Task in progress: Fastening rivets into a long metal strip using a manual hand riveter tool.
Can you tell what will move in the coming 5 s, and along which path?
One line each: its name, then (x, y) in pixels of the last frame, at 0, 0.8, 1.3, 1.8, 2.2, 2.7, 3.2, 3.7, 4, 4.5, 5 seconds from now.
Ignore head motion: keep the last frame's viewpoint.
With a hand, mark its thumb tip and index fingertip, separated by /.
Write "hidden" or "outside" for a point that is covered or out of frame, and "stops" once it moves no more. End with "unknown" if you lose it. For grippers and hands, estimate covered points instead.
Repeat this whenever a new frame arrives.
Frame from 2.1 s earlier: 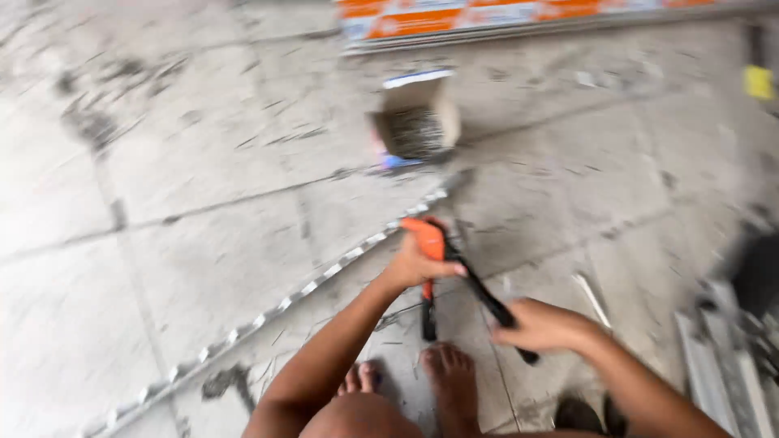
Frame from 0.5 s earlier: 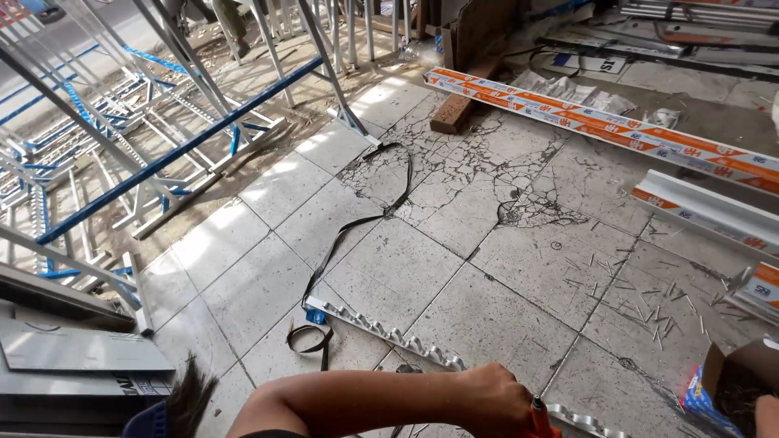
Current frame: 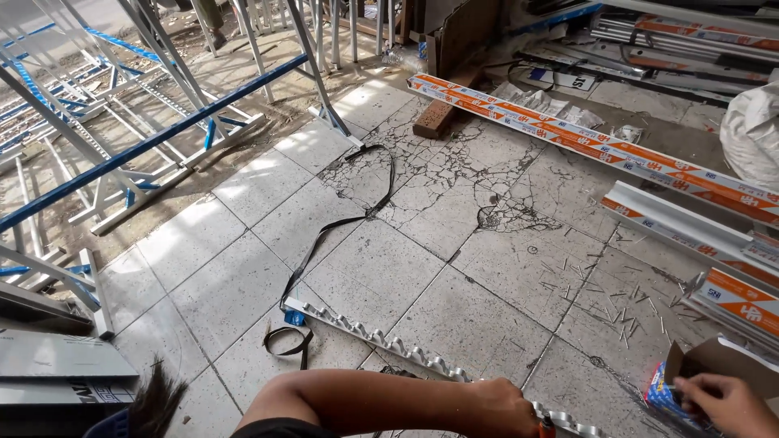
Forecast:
orange and black hand riveter: (544, 423) (556, 416) (546, 413) (547, 413) outside (534, 405) (536, 385) (625, 381) (613, 434) outside outside
long metal strip with wavy loops: (453, 371) (453, 371) (453, 371) (453, 371) (453, 371) (453, 371) (453, 371) (453, 371) (453, 371) (433, 360) (431, 353)
small silver rivet: (671, 387) (576, 411) (554, 405) (545, 406) (555, 402) (569, 367) (582, 335) (594, 305) (564, 355) hidden hidden
left hand: outside/(511, 427) outside/(522, 424) outside/(519, 426) outside/(528, 429) outside/(521, 418) unknown
right hand: (681, 387)/(682, 401) (590, 416)/(580, 416) (564, 405)/(557, 403) (554, 400)/(557, 385) (571, 415)/(562, 404) outside outside/(654, 414) outside outside outside outside

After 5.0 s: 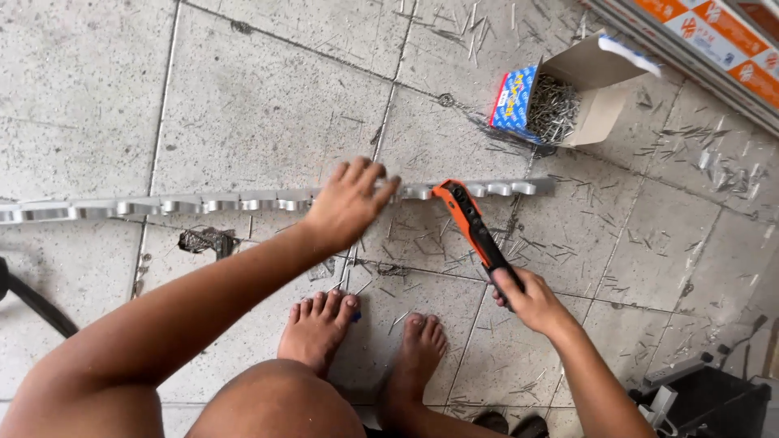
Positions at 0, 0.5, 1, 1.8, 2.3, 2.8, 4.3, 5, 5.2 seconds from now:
orange and black hand riveter: (477, 234) (461, 243) (466, 251) (477, 254) (469, 252) (470, 250) (453, 250) (469, 245) (467, 247)
long metal strip with wavy loops: (243, 202) (283, 201) stops
left hand: (370, 200)/(392, 182) (456, 195)/(463, 215) (465, 196)/(481, 232) (457, 201)/(472, 234) (469, 208)/(470, 238) (462, 198)/(478, 233) (453, 202)/(460, 230) (453, 193)/(466, 221) (456, 194)/(473, 229)
right hand: (499, 269)/(496, 295) (460, 300)/(469, 306) (473, 317)/(471, 313) (511, 337)/(518, 349) (491, 342)/(493, 331) (464, 300)/(483, 313) (493, 306)/(485, 281) (494, 321)/(496, 321) (456, 298)/(467, 308)

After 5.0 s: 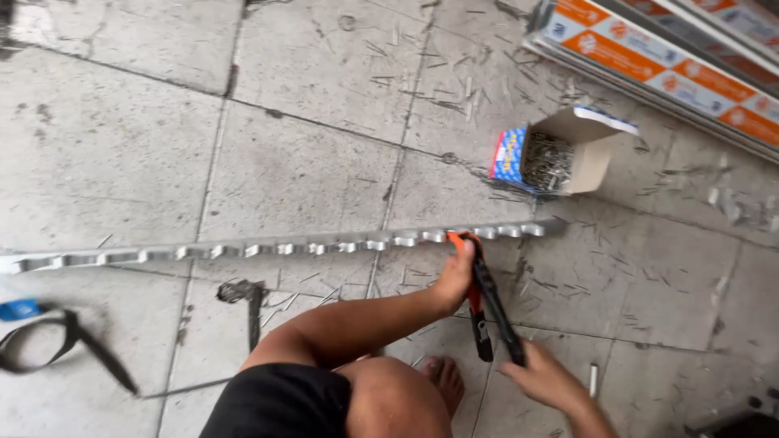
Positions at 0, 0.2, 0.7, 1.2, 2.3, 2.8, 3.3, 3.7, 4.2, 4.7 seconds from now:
orange and black hand riveter: (482, 292) (480, 294) (502, 307) (505, 298) (397, 334) (404, 324) (406, 325) (486, 243) (499, 270) (492, 275)
long metal strip with wavy loops: (292, 246) (292, 246) (292, 246) (292, 246) (292, 246) (292, 246) (292, 246) (292, 246) (292, 246) (326, 235)
small silver rivet: hidden hidden hidden hidden hidden (527, 182) (481, 297) (418, 202) (462, 211) hidden
left hand: (466, 243)/(479, 269) (469, 244)/(486, 277) (498, 260)/(503, 291) (517, 258)/(519, 283) (401, 329)/(417, 323) (405, 317)/(412, 310) (402, 338)/(408, 314) (551, 273)/(529, 236) (490, 279)/(457, 258) (412, 237)/(408, 226)
right hand: (509, 369)/(511, 369) (471, 345)/(482, 354) (505, 378)/(508, 365) (487, 339)/(499, 360) (545, 167)/(548, 161) (525, 187)/(533, 176) (479, 301)/(471, 285) (440, 304)/(443, 279) (482, 323)/(472, 324) (497, 305)/(500, 329)

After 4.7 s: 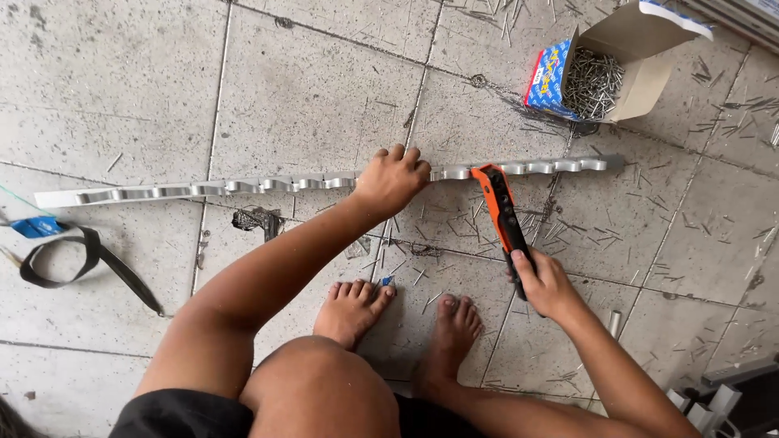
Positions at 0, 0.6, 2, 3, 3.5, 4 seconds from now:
orange and black hand riveter: (506, 221) (505, 223) (517, 233) (517, 243) (514, 243) (513, 237)
long metal strip with wavy loops: (331, 183) (346, 192) stops
left hand: (421, 182)/(415, 169) (534, 188)/(514, 207) (510, 176)/(529, 225) (509, 188)/(515, 216) (518, 195)/(516, 224) (513, 187)/(527, 231)
right hand: (511, 252)/(513, 277) (500, 267)/(509, 270) (512, 281)/(524, 290) (540, 320)/(541, 299) (541, 332)/(543, 304) (509, 274)/(518, 290)

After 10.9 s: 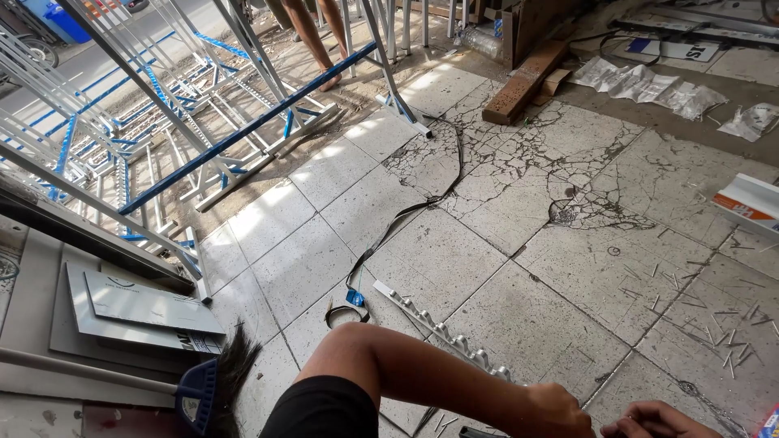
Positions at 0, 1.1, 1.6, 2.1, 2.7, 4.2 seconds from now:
orange and black hand riveter: (477, 433) (686, 388) (699, 427) outside outside outside
long metal strip with wavy loops: (502, 372) (502, 372) (502, 372) (502, 372) (550, 379) (519, 341)
small silver rivet: hidden (637, 325) (684, 379) (653, 364) outside hidden
left hand: outside/(568, 434) (709, 435)/(684, 399) outside/(668, 423) outside outside outside
right hand: (659, 435)/(657, 426) (615, 437)/(604, 419) unknown

